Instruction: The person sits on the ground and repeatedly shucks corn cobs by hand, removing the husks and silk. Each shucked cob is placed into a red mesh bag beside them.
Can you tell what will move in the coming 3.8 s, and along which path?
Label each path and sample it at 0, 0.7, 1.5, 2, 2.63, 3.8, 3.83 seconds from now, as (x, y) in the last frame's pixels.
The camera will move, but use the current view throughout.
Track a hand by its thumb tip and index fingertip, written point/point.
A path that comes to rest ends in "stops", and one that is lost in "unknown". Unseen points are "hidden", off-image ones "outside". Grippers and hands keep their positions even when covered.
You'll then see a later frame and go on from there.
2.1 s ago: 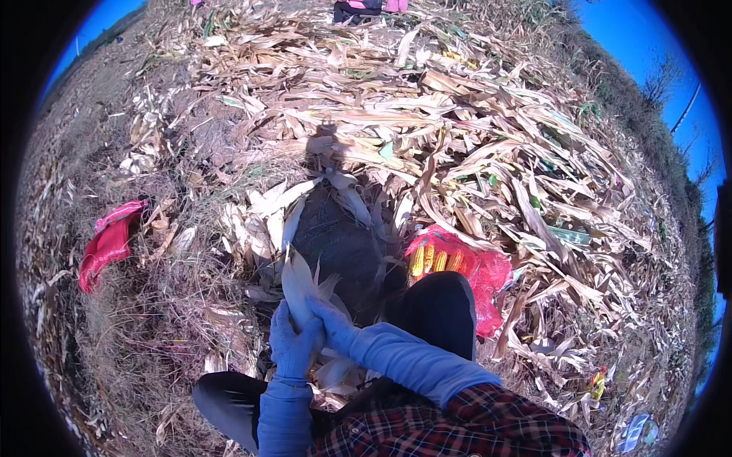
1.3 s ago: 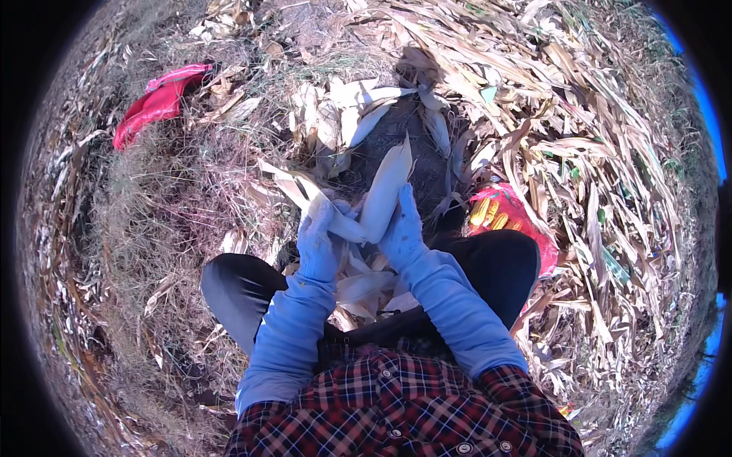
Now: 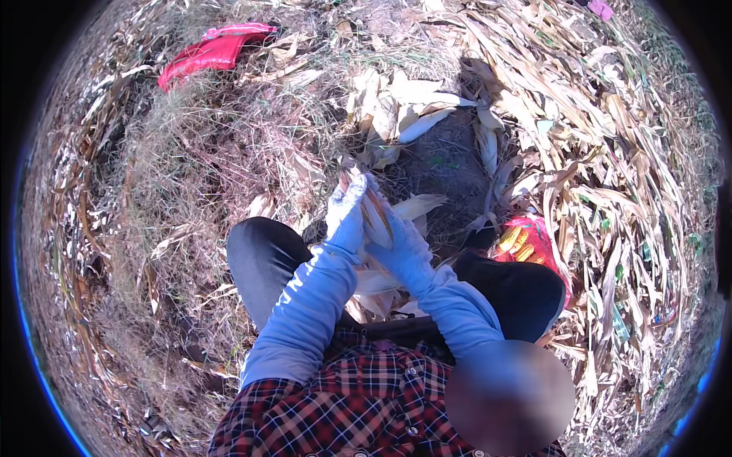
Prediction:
ear of corn: (373, 215) (379, 218) (449, 208) (436, 208) (471, 205) (533, 262) (532, 258)
left hand: (361, 180)/(366, 181) (341, 188)/(363, 188) (400, 243)/(397, 203) (420, 256)/(409, 246) (412, 284)/(409, 258) (399, 267)/(397, 243) (400, 267)/(399, 243)
right hand: (367, 248)/(387, 201) (383, 231)/(389, 202) (448, 198)/(440, 196) (451, 192)/(427, 201) (486, 190)/(466, 193) (533, 257)/(531, 261) (531, 258)/(529, 262)

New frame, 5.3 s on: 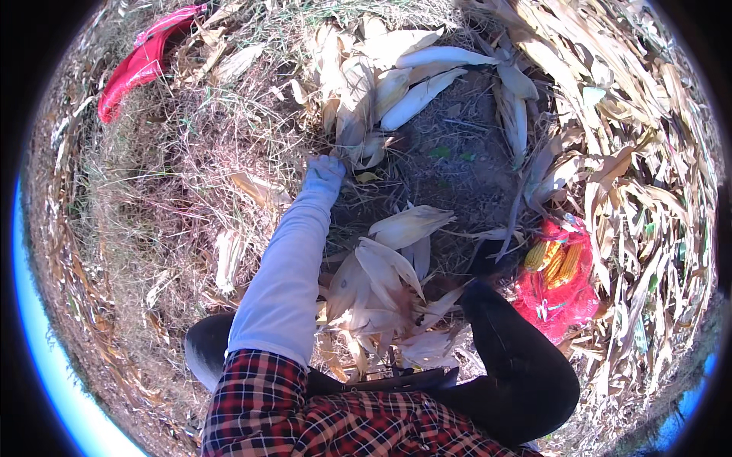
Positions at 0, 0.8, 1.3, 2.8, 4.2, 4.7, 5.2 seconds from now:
ear of corn: (353, 114) (369, 210) (354, 326) (428, 277) (356, 307) (389, 299) (431, 282)
left hand: (334, 177)/(337, 168) (376, 244)/(355, 205) (348, 341)/(374, 315) (406, 383)/(407, 362) (317, 265)/(333, 259) (311, 265)/(325, 263) (402, 311)/(408, 270)
right hand: (493, 351)/(493, 347) (576, 302)/(582, 280) (369, 334)/(382, 273) (456, 246)/(430, 236) (332, 342)/(356, 289) (372, 293)/(379, 266) (411, 276)/(429, 248)

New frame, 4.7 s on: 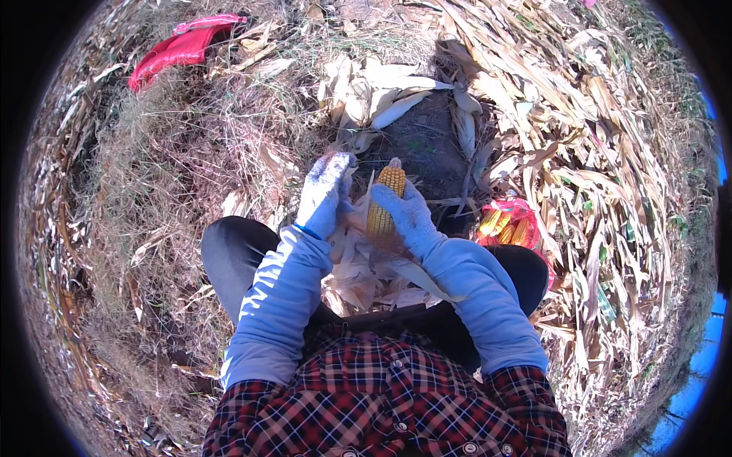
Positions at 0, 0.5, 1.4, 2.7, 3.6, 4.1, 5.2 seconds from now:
ear of corn: (385, 201) (414, 186) (406, 183) (396, 185) (393, 187) (396, 186) (421, 179)
left hand: (340, 164)/(346, 169) (395, 208)/(396, 191) (404, 225)/(387, 203) (404, 232)/(393, 209) (403, 232)/(408, 216) (404, 243)/(407, 217) (399, 230)/(402, 216)
right hand: (377, 188)/(379, 181) (404, 170)/(412, 164) (386, 184)/(399, 168) (376, 184)/(391, 168) (373, 191)/(388, 168) (381, 185)/(386, 162) (416, 161)/(423, 155)

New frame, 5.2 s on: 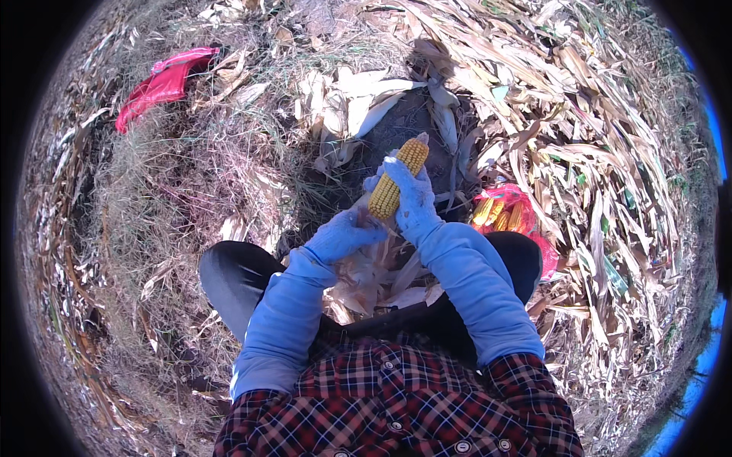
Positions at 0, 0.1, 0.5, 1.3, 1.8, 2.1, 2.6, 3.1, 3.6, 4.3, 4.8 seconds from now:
ear of corn: (398, 178) (394, 179) (397, 185) (456, 148) (519, 253) (502, 236) (497, 226) hidden hidden hidden hidden
left hand: (384, 232)/(386, 217) (395, 228)/(397, 215) (402, 226)/(400, 217) (398, 276)/(390, 240) (382, 271)/(376, 242) (377, 272)/(372, 247) (381, 271)/(378, 248) (378, 271)/(376, 248) (378, 269)/(377, 248) (338, 176)/(335, 174) (335, 178)/(326, 180)
right hand: (388, 161)/(396, 155) (383, 166)/(391, 158) (382, 175)/(395, 164) (472, 127)/(438, 120) (529, 237)/(519, 238) (507, 224)/(504, 228) (487, 232)/(500, 229) (453, 239)/(454, 241) (455, 241)/(453, 236) (502, 221)/(515, 201) (480, 262)/(469, 219)

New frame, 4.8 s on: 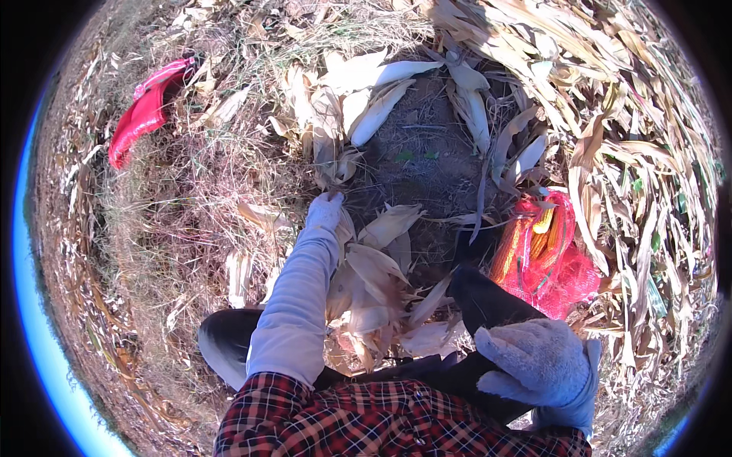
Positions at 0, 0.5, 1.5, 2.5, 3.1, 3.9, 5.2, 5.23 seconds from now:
ear of corn: (326, 137) (322, 121) (331, 283) (272, 323) (329, 348) (323, 343) (380, 287) (381, 289)
left hand: (339, 198)/(330, 197) (339, 166)/(316, 162) (311, 232)/(308, 205) (304, 246)/(297, 219) (344, 268)/(353, 239) (309, 251)/(324, 239) (397, 304)/(398, 293) (398, 305)/(402, 295)
right hand: (481, 394)/(479, 342) (477, 369)/(475, 322) (505, 248)/(460, 235) (329, 303)/(345, 252) (370, 254)/(365, 237) (372, 251)/(375, 231) (401, 244)/(405, 221) (402, 245)/(406, 222)

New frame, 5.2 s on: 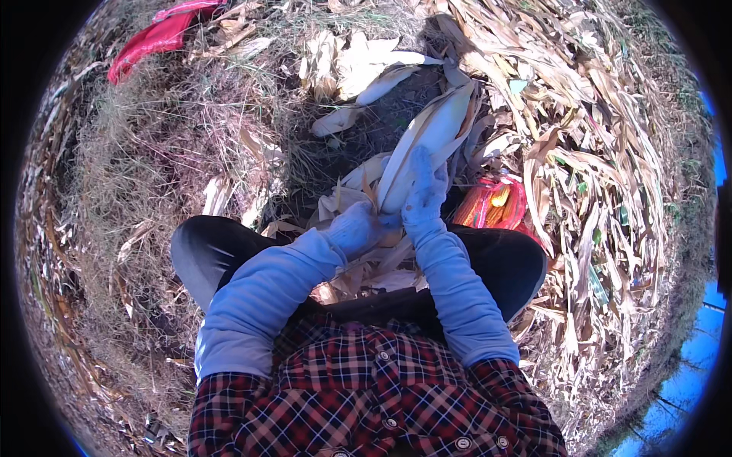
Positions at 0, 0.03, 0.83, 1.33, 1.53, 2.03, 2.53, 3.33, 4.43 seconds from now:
ear of corn: (421, 151) (423, 151) (424, 150) (421, 149) (414, 146) (386, 154) (425, 163) (435, 155) (389, 127)
left hand: (390, 221)/(387, 217) (392, 221)/(391, 219) (386, 217)/(392, 214) (392, 226)/(394, 225) (389, 230)/(385, 226) (373, 241)/(374, 229) (396, 223)/(400, 217) (360, 210)/(358, 178) (379, 182)/(365, 142)
right hand: (419, 149)/(419, 140) (421, 149)/(420, 141) (417, 150)/(427, 139) (413, 147)/(421, 138) (403, 147)/(409, 136) (375, 156)/(380, 145) (445, 142)/(416, 138) (473, 145)/(421, 123) (444, 139)/(398, 124)

